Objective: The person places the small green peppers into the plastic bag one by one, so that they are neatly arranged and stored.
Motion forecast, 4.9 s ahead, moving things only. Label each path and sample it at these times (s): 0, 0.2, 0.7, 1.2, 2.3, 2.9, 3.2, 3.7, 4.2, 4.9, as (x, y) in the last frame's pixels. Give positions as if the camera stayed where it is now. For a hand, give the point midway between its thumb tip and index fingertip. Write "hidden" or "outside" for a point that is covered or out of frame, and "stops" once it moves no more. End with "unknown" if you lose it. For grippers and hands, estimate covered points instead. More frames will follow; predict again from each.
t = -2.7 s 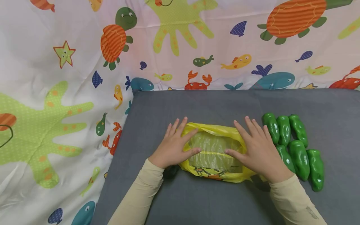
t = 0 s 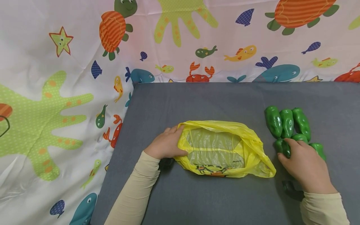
small green pepper: (285, 152) (283, 152) (280, 153) (279, 153) (256, 135) (229, 135) (219, 135) (204, 137) (198, 138) (191, 141)
right hand: (281, 146) (279, 147) (277, 147) (275, 147) (250, 126) (225, 126) (215, 127) (200, 128) (195, 129) (189, 130)

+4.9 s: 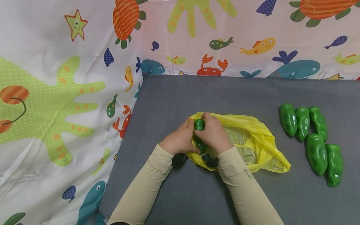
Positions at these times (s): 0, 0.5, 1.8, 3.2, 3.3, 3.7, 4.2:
right hand: (198, 125) (197, 124) (213, 115) (254, 120) (256, 121) (270, 126) (287, 128)

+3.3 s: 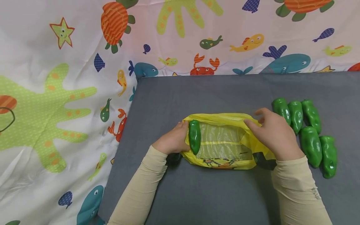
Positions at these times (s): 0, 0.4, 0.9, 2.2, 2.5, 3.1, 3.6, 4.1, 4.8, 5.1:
small green pepper: (311, 146) (311, 146) hidden (310, 145) (310, 144) (307, 144) (304, 151) (299, 145) (275, 130) (258, 127)
right hand: (249, 117) (263, 121) (280, 123) (312, 135) (311, 137) (309, 140) (305, 145) (300, 137) (273, 120) (255, 117)

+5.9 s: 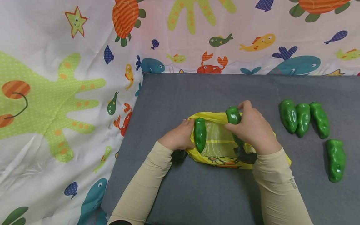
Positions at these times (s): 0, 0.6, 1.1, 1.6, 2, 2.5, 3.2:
small green pepper: (236, 125) (222, 130) (216, 134) (211, 137) stops
right hand: (233, 117) (220, 122) (214, 125) (211, 126) (210, 125) (213, 123) (231, 126)

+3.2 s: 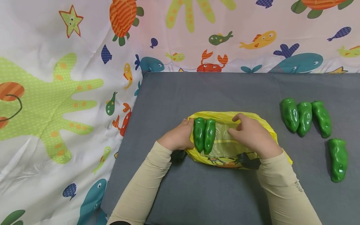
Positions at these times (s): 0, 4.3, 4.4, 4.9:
small green pepper: (338, 159) (326, 147) (324, 145) (313, 139)
right hand: (231, 125) (327, 131) (325, 130) (315, 124)

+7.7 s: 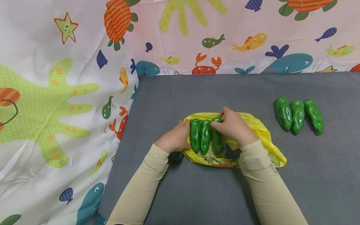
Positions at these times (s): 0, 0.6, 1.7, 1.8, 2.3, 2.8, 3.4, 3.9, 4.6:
left hand: (190, 132) (190, 132) (190, 132) (191, 132) (190, 130) (189, 122) stops
right hand: (217, 121) (216, 122) (213, 122) (213, 123) (216, 121) (226, 115) (254, 106) (274, 101) (279, 105)

